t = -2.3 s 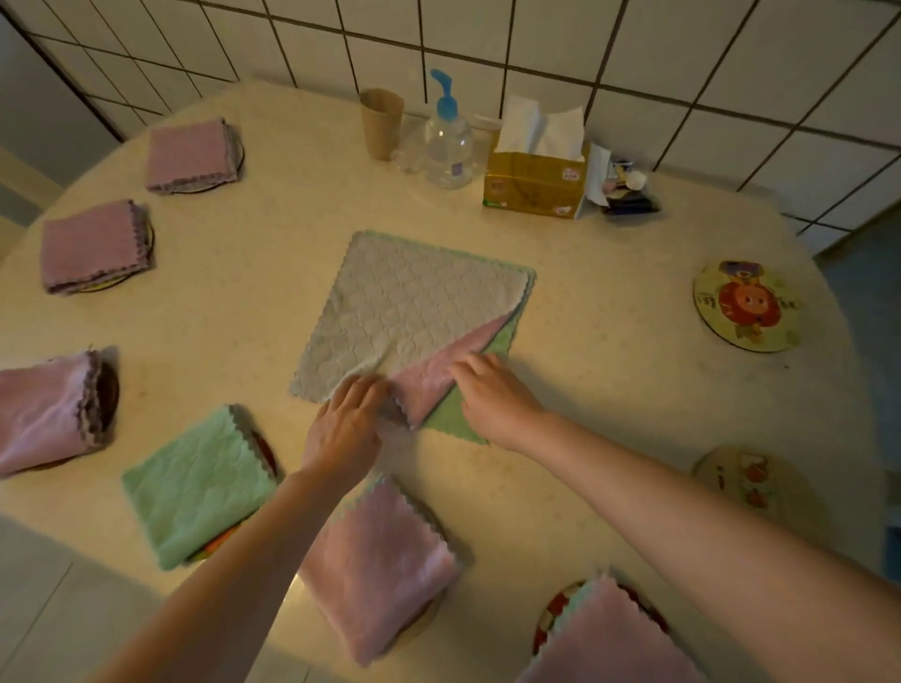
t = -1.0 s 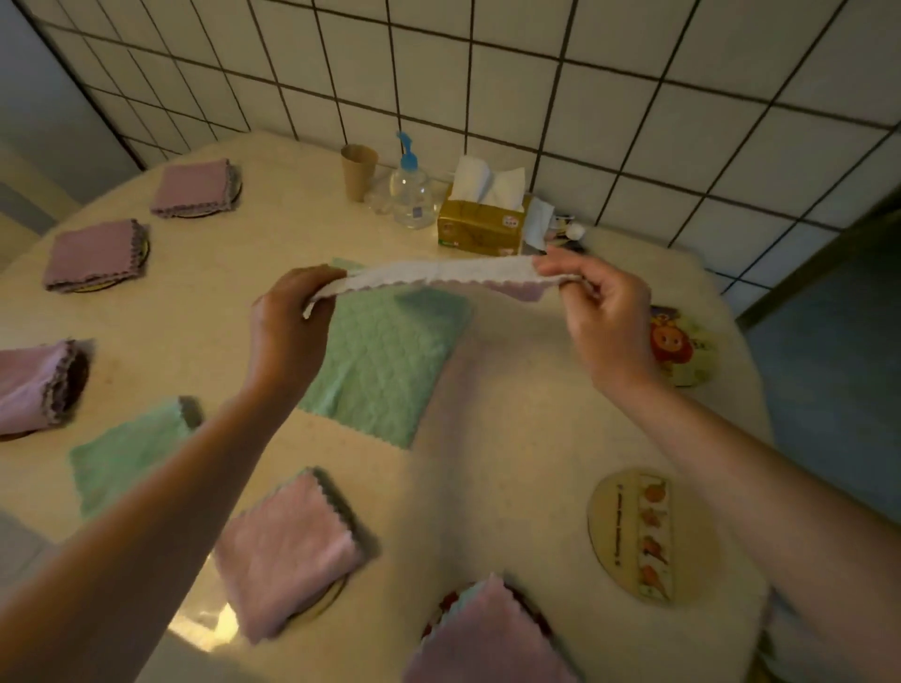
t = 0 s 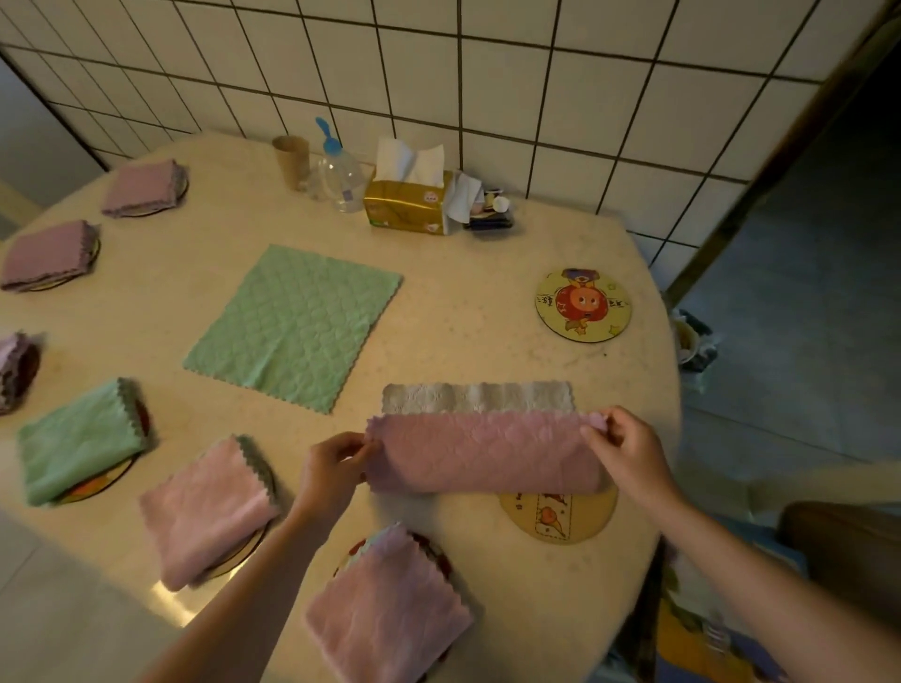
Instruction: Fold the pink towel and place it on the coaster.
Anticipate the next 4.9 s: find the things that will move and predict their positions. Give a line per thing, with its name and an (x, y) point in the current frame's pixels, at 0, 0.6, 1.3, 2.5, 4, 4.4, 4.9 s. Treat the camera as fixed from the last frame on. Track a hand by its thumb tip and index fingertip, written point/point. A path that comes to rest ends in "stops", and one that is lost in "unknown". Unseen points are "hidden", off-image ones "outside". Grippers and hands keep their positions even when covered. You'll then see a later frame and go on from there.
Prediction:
pink towel with grey reverse: (483, 442) (482, 429) (481, 424) (481, 423) (404, 446) (398, 447) (396, 451)
left hand: (377, 447)/(379, 456) (383, 403)/(389, 413) (447, 467)/(439, 420) (401, 452)/(405, 450) (391, 484)/(400, 505) (355, 470)/(366, 479) (356, 445)/(335, 447)
right hand: (582, 427)/(585, 432) (572, 389)/(571, 398) (558, 414)/(557, 382) (581, 493)/(546, 464) (459, 445)/(445, 442) (421, 405)/(418, 411) (410, 410)/(404, 388)

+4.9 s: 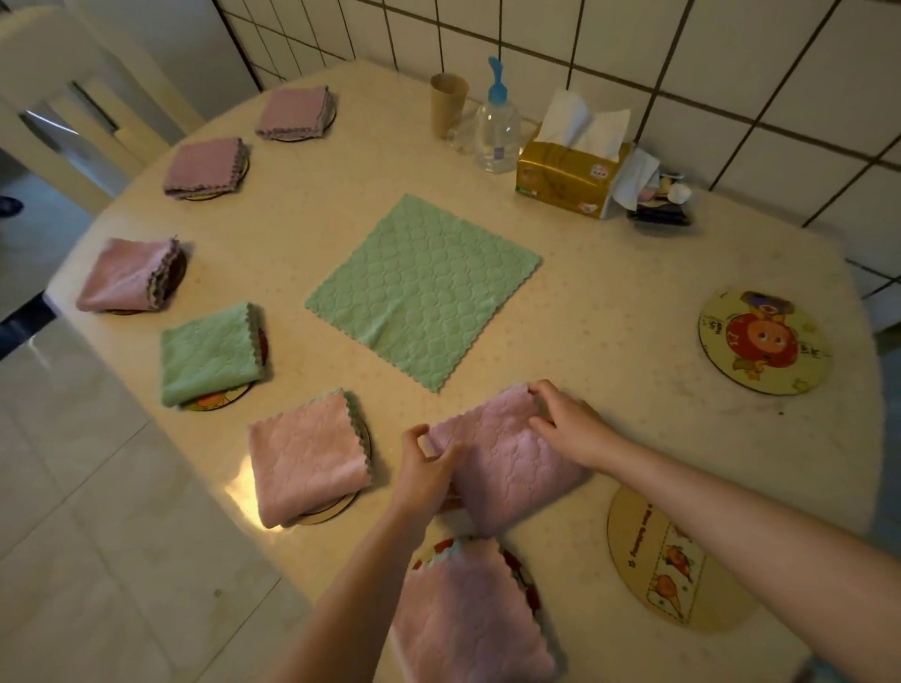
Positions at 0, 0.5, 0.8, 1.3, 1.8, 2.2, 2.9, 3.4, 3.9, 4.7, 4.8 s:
pink towel with grey reverse: (503, 458) (507, 458) (506, 457) (535, 428) (699, 541) (694, 555) (707, 538) stops
light pink towel with green reverse: (424, 289) (424, 289) (424, 289) (424, 289) (424, 289) (424, 289) (424, 289) (424, 289) (415, 281) (410, 271) (411, 262)
left hand: (465, 441)/(441, 434) (443, 432)/(428, 421) (461, 437)/(445, 428) (487, 426)/(474, 423) (656, 570)/(637, 559) (635, 587)/(622, 569) (618, 564)/(620, 508) (384, 402)/(397, 380) (329, 352)/(365, 329) (353, 348)/(364, 320) (351, 328)/(360, 312)
right hand: (527, 416)/(524, 390) (580, 435)/(586, 436) (554, 470)/(561, 473) (601, 419)/(603, 415) (761, 494)/(776, 486) (753, 506)/(764, 493) (720, 469)/(696, 444) (518, 397)/(504, 382) (444, 393)/(438, 376) (417, 337)/(413, 333) (423, 315)/(416, 313)

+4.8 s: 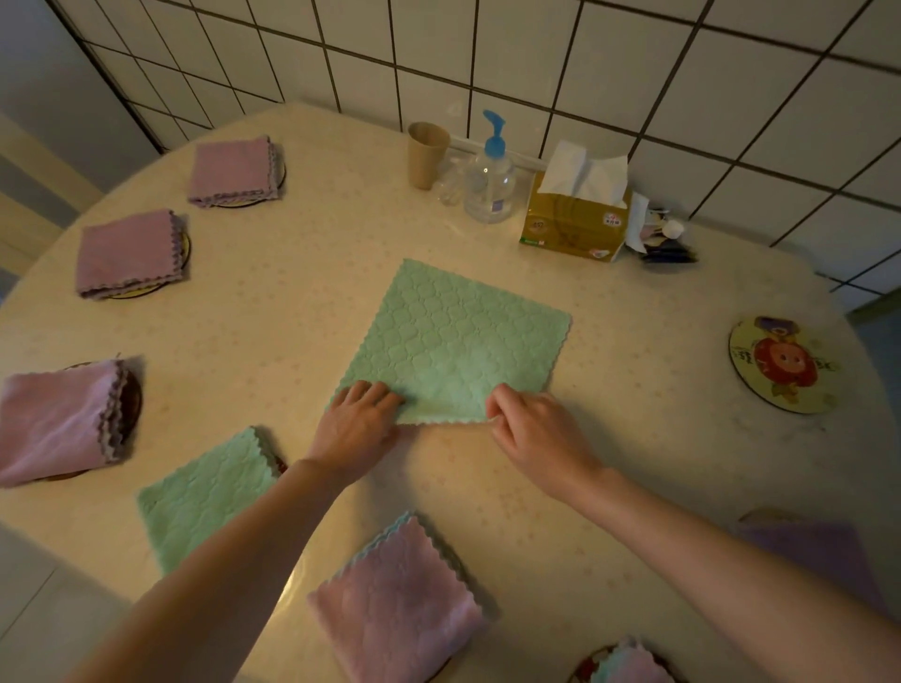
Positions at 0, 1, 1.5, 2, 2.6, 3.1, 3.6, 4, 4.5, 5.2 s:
light pink towel with green reverse: (455, 348) (503, 441) (499, 425) (497, 422) (500, 418) (500, 417) (473, 431) (513, 511) (504, 489) (494, 460)
left hand: (400, 436)/(398, 410) (410, 440)/(388, 448) (413, 383)/(403, 403) (407, 365)/(399, 374) (463, 498)/(481, 460) (400, 447)/(408, 440) (444, 512)/(474, 457) (501, 570)/(525, 536) (471, 509)/(469, 540) (447, 442)/(443, 473)
right hand: (506, 417)/(500, 418) (615, 457)/(618, 464) (598, 395)/(596, 396) (601, 382)/(610, 387) (608, 533)/(550, 470) (611, 528)/(562, 480) (512, 538)/(494, 514) (585, 511)/(542, 483) (562, 561)/(536, 504) (535, 450)/(546, 464)

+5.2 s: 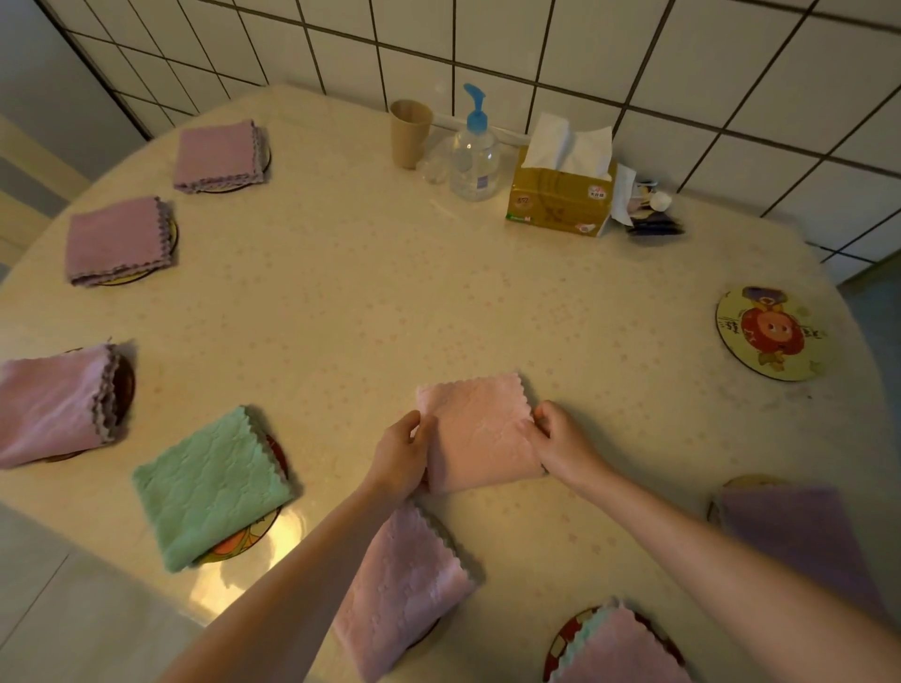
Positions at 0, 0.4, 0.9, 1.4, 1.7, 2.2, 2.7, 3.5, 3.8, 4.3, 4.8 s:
pink towel with grey reverse: (800, 539) (800, 539) (800, 539) (800, 539) (800, 539) (800, 539) (800, 539) (800, 539) (808, 558) (803, 554) (779, 538)
light pink towel with green reverse: (479, 432) (481, 430) (483, 432) (486, 433) (554, 433) (827, 425) (813, 324) (792, 329) stops
left hand: (430, 415)/(426, 445) (443, 440)/(441, 390) (444, 430)/(446, 387) (455, 404)/(445, 406) (524, 423)/(505, 423) (783, 445)/(757, 441) (772, 347)/(759, 346) (713, 471)/(698, 465) (746, 531)/(730, 530) (773, 524)/(762, 516) (770, 505)/(746, 494)
right hand: (519, 421)/(529, 434) (512, 413)/(527, 423) (553, 459)/(560, 468) (515, 444)/(521, 447) (594, 437)/(584, 431) (850, 392)/(846, 374) (828, 276)/(827, 281) (825, 310)/(819, 318) (816, 304)/(811, 320) (811, 318)/(797, 313) (807, 332)/(794, 321)

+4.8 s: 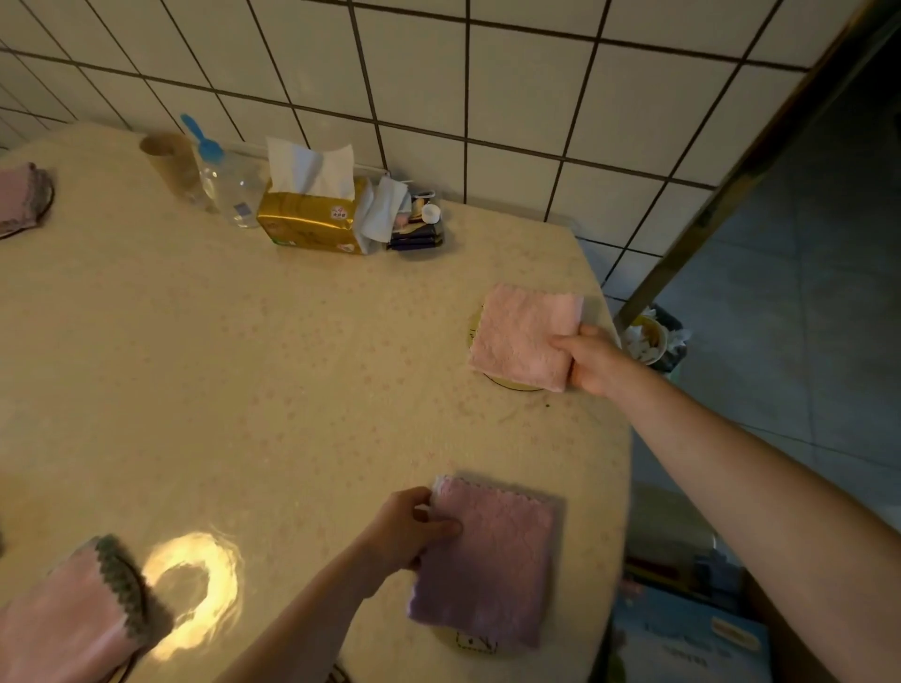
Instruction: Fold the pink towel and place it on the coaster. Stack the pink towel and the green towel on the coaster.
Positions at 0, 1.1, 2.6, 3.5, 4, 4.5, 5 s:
pink towel with grey reverse: (483, 559) (506, 533) stops
light pink towel with green reverse: (68, 620) (68, 620) (51, 642) stops
left hand: (460, 528)/(452, 516) (221, 614)/(219, 594) outside/(16, 616) (19, 620)/(20, 598) outside outside outside
right hand: (545, 339)/(549, 326) (408, 591)/(405, 572) outside outside (135, 643)/(157, 605) outside outside

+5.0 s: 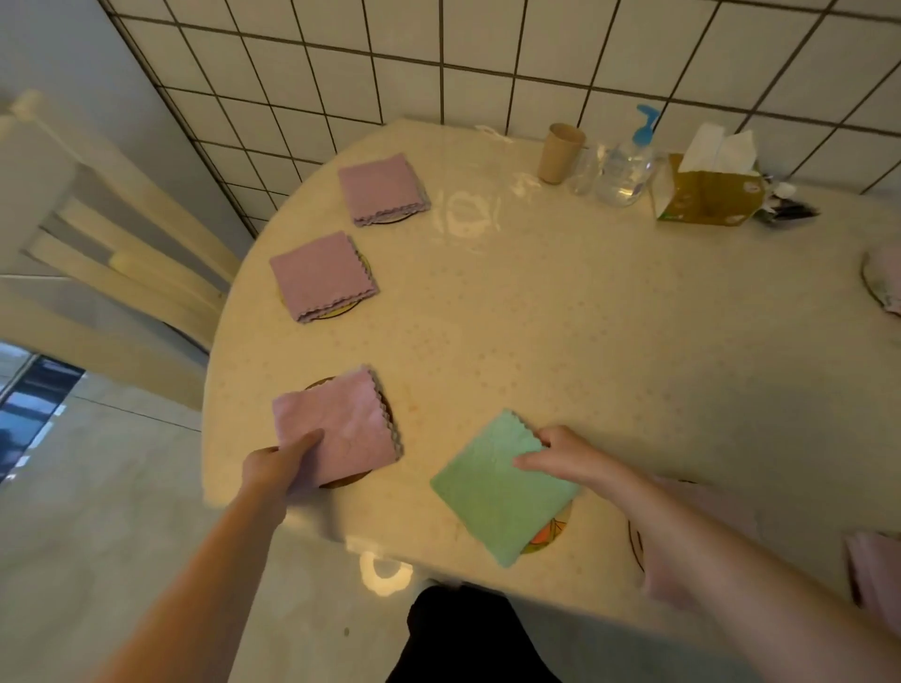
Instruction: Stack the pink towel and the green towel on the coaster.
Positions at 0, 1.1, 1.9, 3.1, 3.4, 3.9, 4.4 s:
folded green towel: (505, 486) (512, 488) (510, 448) hidden hidden hidden hidden
left hand: (318, 434)/(294, 455) (290, 418)/(284, 402) (295, 296)/(294, 298) (313, 269)/(322, 259) (313, 258)/(321, 254) (315, 256)/(321, 254) (307, 269)/(293, 237)
right hand: (512, 457)/(518, 456) (554, 514)/(578, 487) (458, 275)/(464, 259) (393, 192)/(404, 201) (395, 186)/(394, 174) (390, 181)/(392, 164) (405, 198)/(425, 191)

